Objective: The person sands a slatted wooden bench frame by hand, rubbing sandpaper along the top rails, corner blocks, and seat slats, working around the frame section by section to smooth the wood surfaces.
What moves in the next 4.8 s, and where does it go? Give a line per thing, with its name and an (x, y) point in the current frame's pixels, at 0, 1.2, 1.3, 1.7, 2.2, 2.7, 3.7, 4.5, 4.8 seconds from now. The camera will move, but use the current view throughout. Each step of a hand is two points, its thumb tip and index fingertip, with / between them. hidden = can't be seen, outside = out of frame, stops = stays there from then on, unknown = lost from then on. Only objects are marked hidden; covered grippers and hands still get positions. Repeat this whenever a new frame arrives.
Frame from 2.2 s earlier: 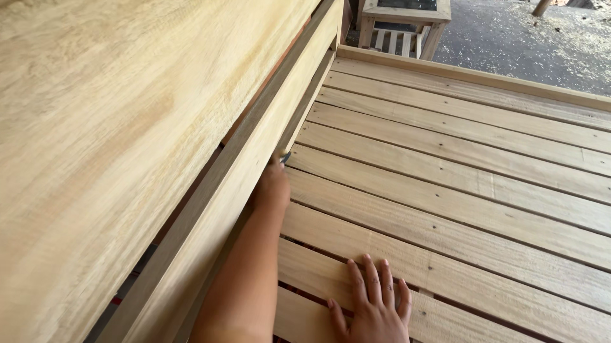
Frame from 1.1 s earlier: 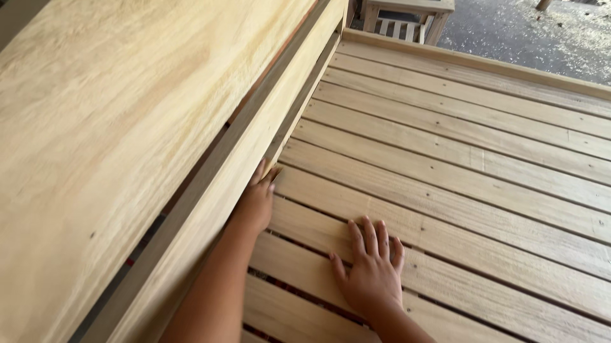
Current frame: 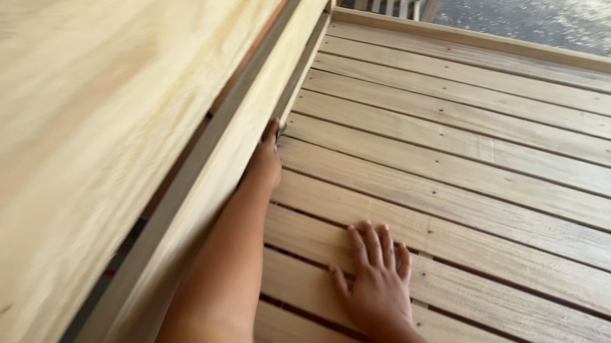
folded dark sandpaper sheet with tan backing: (279, 134) (229, 242) (204, 297) (250, 201) (251, 201) (242, 215) (230, 244) (213, 279) (200, 306)
left hand: (272, 144)/(274, 121) (225, 264)/(221, 228) (203, 319)/(198, 281) (248, 223)/(242, 193) (248, 213)/(244, 178) (238, 240)/(233, 210) (228, 262)/(225, 230) (212, 295)/(209, 260) (195, 321)/(189, 279)
right hand: (334, 264)/(355, 221) (337, 256)/(358, 216) (337, 255)/(357, 215) (338, 259)/(359, 218) (337, 258)/(357, 219) (335, 260)/(356, 219) (336, 261)/(357, 220) (340, 250)/(361, 212) (341, 247)/(360, 211)

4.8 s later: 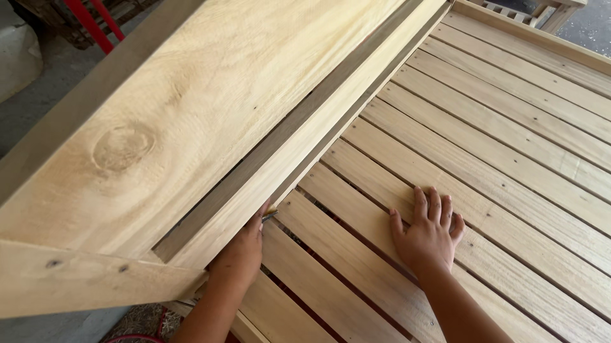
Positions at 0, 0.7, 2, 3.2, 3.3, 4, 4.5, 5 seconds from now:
folded dark sandpaper sheet with tan backing: (269, 213) (377, 97) (371, 102) (407, 170) (424, 194) (313, 145) (274, 195) (279, 194)
left hand: (263, 223)/(267, 191) (371, 93)/(371, 77) (366, 95)/(360, 89) (400, 170)/(403, 164) (426, 196)/(426, 202) (207, 321)/(207, 319) (158, 177)/(116, 163) (178, 180)/(134, 133)
right hand: (394, 213)/(421, 189) (391, 226)/(421, 199) (389, 224)/(420, 196) (410, 218)/(430, 196) (423, 225)/(437, 192) (319, 148)/(326, 112) (232, 219)/(223, 192) (227, 221)/(223, 197)

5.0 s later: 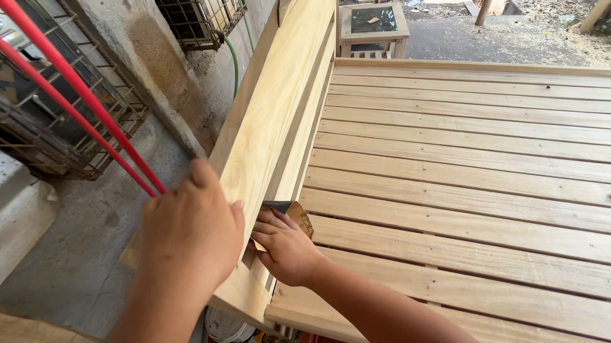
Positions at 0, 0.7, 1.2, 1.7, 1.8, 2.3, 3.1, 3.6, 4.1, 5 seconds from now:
folded dark sandpaper sheet with tan backing: (286, 215) (315, 120) (273, 250) (291, 213) (294, 208) (288, 235) (297, 194) (289, 225) (263, 216) (284, 151)
left hand: (239, 205)/(202, 188) (254, 200)/(206, 152) (264, 188)/(211, 134) (272, 177)/(220, 127) (271, 174)/(221, 121) (273, 168)/(221, 119) (271, 171)/(218, 125) (268, 143)/(220, 117) (200, 163)/(206, 182) (201, 171)/(205, 192)
right hand: (259, 252)/(247, 238) (295, 127)/(282, 117) (265, 228)/(278, 195) (276, 206)/(287, 186) (263, 209)/(281, 181) (276, 230)/(281, 215) (291, 193)/(285, 191) (279, 231)/(275, 229) (252, 218)/(260, 187) (276, 159)/(272, 169)

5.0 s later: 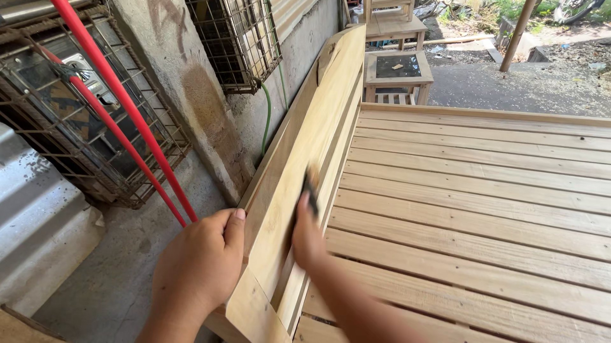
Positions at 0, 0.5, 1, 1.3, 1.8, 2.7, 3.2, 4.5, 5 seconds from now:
folded dark sandpaper sheet with tan backing: (311, 192) (318, 210) (328, 201) (331, 197) (316, 182) (326, 158) (295, 235) (304, 221) (341, 131)
left hand: (237, 214)/(238, 232) (240, 218)/(236, 216) (277, 195)/(257, 215) (276, 200)/(256, 227) (277, 199)/(260, 216) (283, 194)/(256, 183) (281, 194)/(264, 203) (288, 189)/(264, 178) (287, 202)/(271, 212)
right hand: (304, 200)/(298, 209) (320, 216)/(302, 192) (367, 192)/(320, 185) (350, 174)/(317, 172) (323, 165)/(302, 167) (327, 159)/(310, 163) (292, 251)/(287, 241) (301, 229)/(297, 212) (338, 132)/(317, 135)

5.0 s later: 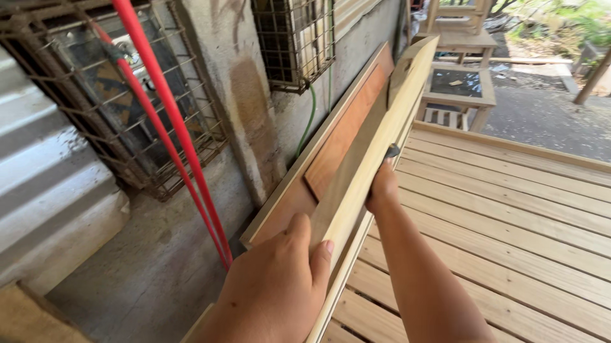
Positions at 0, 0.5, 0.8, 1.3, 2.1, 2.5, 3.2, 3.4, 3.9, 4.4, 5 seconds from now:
folded dark sandpaper sheet with tan backing: (391, 152) (349, 232) (337, 257) (393, 152) (334, 264) (389, 163) (343, 243) (332, 262) (391, 157) (310, 277) (336, 212)
left hand: (325, 245)/(304, 251) (329, 231)/(305, 233) (330, 230)/(303, 210) (322, 247)/(301, 249) (329, 230)/(306, 235) (329, 241)/(310, 242) (324, 231)/(302, 235) (323, 231)/(301, 235) (322, 246)/(302, 253) (290, 206)/(296, 210) (296, 206)/(294, 227)
right hand: (387, 153)/(363, 152) (348, 243)/(315, 239) (331, 267)/(317, 247) (389, 155)/(369, 154) (327, 280)/(327, 253) (383, 167)/(360, 169) (340, 253)/(316, 236) (327, 276)/(323, 253) (386, 162)/(365, 159) (316, 283)/(333, 244) (327, 233)/(344, 198)

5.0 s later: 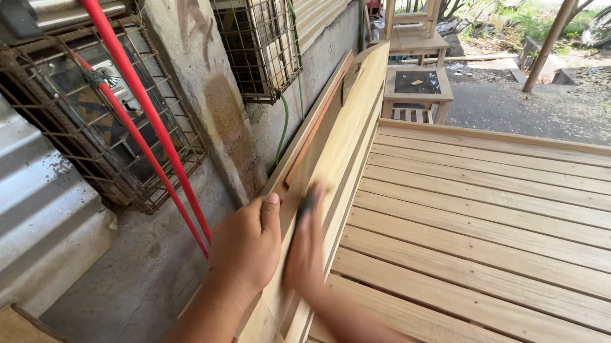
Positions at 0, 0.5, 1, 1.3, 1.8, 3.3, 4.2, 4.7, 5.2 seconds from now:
folded dark sandpaper sheet with tan backing: (310, 200) (299, 235) (302, 202) (331, 117) (339, 127) (305, 151) (311, 192) (320, 191) (322, 199)
left hand: (273, 194)/(274, 216) (278, 203)/(275, 229) (274, 206)/(274, 228) (278, 206)/(271, 240) (275, 208)/(273, 233) (195, 194)/(221, 191) (266, 238)/(267, 239) (286, 217)/(278, 237) (291, 206)/(284, 233)
right hand: (305, 219)/(317, 187) (296, 251)/(308, 215) (298, 229)/(308, 194) (331, 136)/(340, 114) (334, 157)/(335, 150) (293, 163)/(304, 176) (303, 210)/(307, 187) (312, 209)/(318, 187) (316, 217)/(314, 205)

